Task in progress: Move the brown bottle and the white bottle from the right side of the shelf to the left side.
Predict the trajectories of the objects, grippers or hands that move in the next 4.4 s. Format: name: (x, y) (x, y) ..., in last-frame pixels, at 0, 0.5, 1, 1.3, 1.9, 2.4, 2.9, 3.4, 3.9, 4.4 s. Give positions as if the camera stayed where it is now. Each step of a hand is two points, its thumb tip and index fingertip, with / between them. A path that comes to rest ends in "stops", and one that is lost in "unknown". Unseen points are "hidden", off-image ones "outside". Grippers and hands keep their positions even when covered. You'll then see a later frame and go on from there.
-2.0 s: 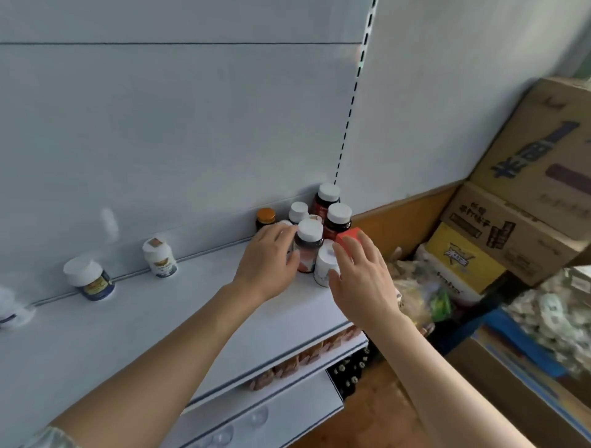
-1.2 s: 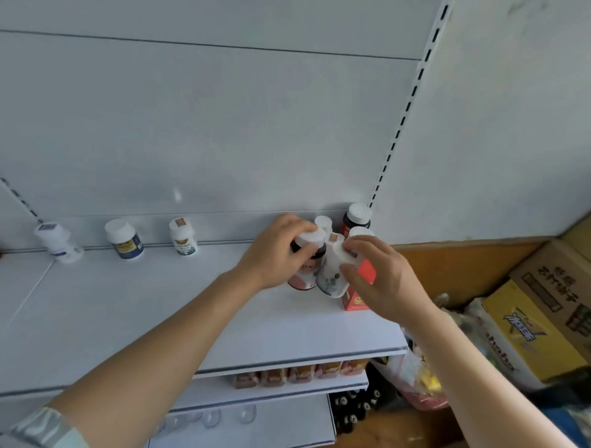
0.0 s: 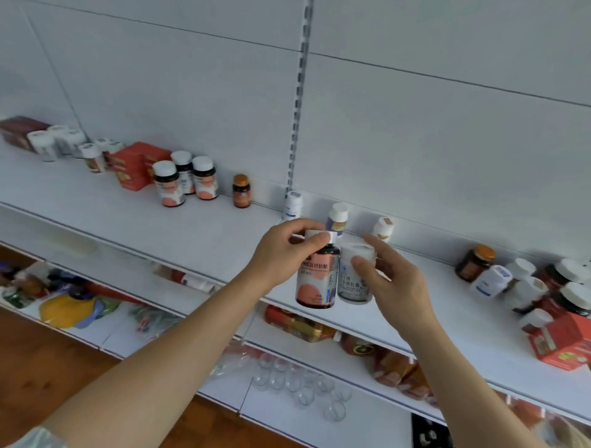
brown bottle with white cap and pink label: (317, 272) (236, 243) (193, 205) (186, 184) (189, 189) (190, 191) (182, 191) (175, 191) stops
wide white jar with grey label: (356, 273) (268, 233) (220, 194) (196, 183) (193, 185) (190, 183) (117, 163) outside (22, 141) (32, 138)
left hand: (325, 232)/(326, 227) (241, 208)/(241, 202) (195, 189)/(196, 173) (189, 173)/(194, 159) (186, 180)/(190, 173) (184, 186)/(186, 172) (116, 161)/(121, 154) outside outside (10, 136)/(20, 134)
right hand: (356, 259)/(362, 235) (274, 217)/(277, 205) (227, 189)/(227, 178) (207, 187)/(206, 172) (205, 192)/(207, 180) (203, 194)/(204, 181) (137, 175)/(137, 160) (15, 165)/(15, 150) (45, 152)/(46, 142) (59, 156)/(58, 144)

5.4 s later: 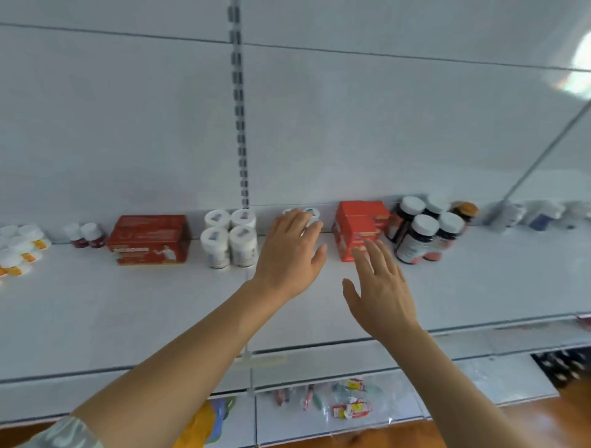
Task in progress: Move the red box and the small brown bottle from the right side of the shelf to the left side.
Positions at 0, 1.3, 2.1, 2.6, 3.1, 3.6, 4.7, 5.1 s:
tiny brown bottle with white cap: hidden outside outside outside outside outside outside (573, 293)
left hand: (320, 243)/(314, 229) outside outside outside outside outside outside (577, 281)/(580, 271)
right hand: (348, 283)/(358, 253) outside outside outside outside outside outside outside

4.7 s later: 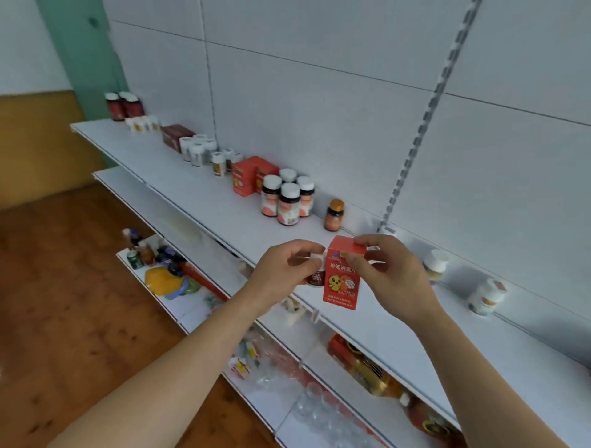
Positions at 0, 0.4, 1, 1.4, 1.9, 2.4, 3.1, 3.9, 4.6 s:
small red carton box: (343, 273) (260, 206) (239, 185) (246, 185) (251, 189) (249, 182) stops
tiny brown bottle with white cap: (315, 271) (238, 209) (204, 175) (223, 165) (233, 164) (230, 161) (223, 157) (121, 126) (142, 122)
left hand: (318, 261)/(325, 252) (241, 201)/(243, 192) (204, 168)/(207, 162) (224, 160)/(227, 154) (233, 158)/(237, 154) (230, 156)/(235, 151) (222, 152)/(227, 148) (119, 121)/(121, 118) (139, 117)/(144, 117)
right hand: (350, 255)/(355, 243) (259, 199)/(266, 182) (236, 182)/(244, 171) (243, 181)/(253, 176) (250, 192)/(257, 178) (252, 181)/(255, 169) (238, 166)/(250, 159) (136, 137)/(148, 128) (147, 129)/(158, 123)

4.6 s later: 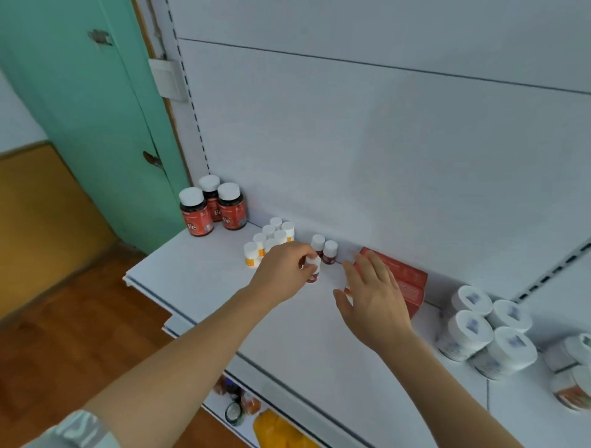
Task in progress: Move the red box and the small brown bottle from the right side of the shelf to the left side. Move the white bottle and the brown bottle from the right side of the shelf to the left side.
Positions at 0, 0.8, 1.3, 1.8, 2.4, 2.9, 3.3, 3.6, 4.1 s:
tiny brown bottle with white cap: (312, 269) (314, 256) (316, 256) (307, 254) (307, 254) hidden hidden hidden hidden
left hand: (311, 264)/(315, 257) (309, 252)/(310, 249) (311, 254)/(311, 247) (351, 266)/(352, 254) outside unknown
right hand: (340, 294)/(351, 268) (335, 284)/(349, 265) (341, 275)/(358, 262) (372, 308)/(400, 291) outside unknown

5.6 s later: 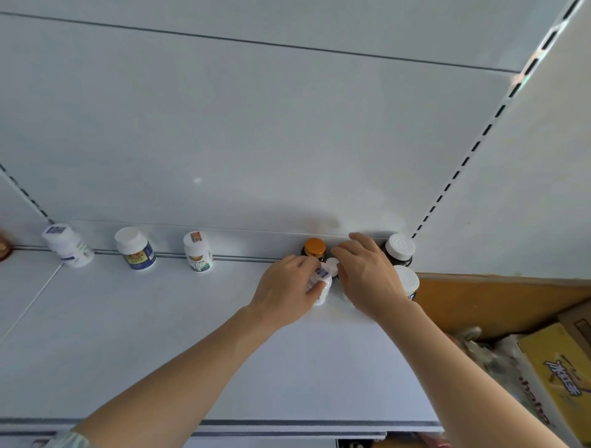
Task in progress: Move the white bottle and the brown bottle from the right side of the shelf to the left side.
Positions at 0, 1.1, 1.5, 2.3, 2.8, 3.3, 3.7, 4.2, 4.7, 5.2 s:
white bottle with blue stripe label: (320, 284) (269, 277) (249, 296) (115, 342) outside outside outside outside outside outside
amber bottle with orange cap: (314, 250) (302, 281) (285, 298) (154, 338) (30, 329) (1, 258) (10, 241) (18, 245) stops
left hand: (322, 281)/(315, 272) (268, 248)/(270, 241) (253, 267)/(252, 256) (95, 310)/(108, 293) outside outside outside outside outside outside
right hand: (347, 273)/(339, 261) (299, 251)/(295, 248) (277, 271)/(278, 259) (117, 306)/(115, 307) outside outside outside (1, 239)/(1, 232) (3, 242)/(0, 233) (0, 232)/outside

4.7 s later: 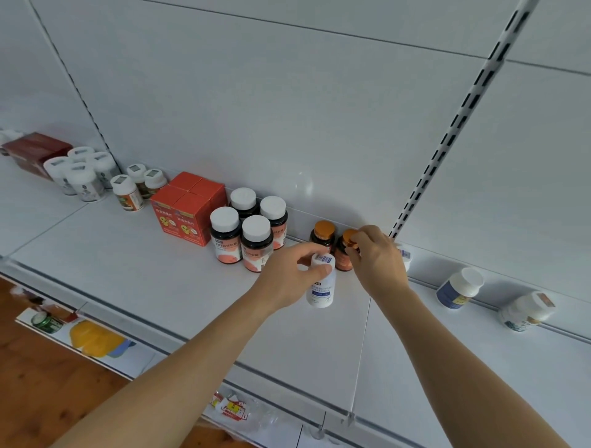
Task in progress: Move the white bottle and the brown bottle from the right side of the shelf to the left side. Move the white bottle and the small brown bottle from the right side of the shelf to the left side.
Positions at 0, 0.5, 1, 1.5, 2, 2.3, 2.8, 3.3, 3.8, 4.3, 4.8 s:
white bottle with blue stripe label: (321, 281) (313, 288) (317, 286) (324, 283) (421, 285) (434, 272) (418, 275) (420, 277) (414, 273) stops
left hand: (326, 265)/(327, 248) (317, 272)/(320, 256) (321, 271)/(323, 254) (330, 267)/(330, 249) (437, 273)/(437, 257) (449, 265)/(449, 252) (432, 273)/(425, 262) (435, 274)/(429, 263) outside outside outside
right hand: (353, 250)/(353, 242) (359, 243)/(354, 239) (363, 248)/(357, 241) (364, 245)/(361, 237) (474, 272)/(471, 254) (495, 285)/(492, 264) (490, 294)/(484, 275) (502, 303)/(499, 282) outside outside outside

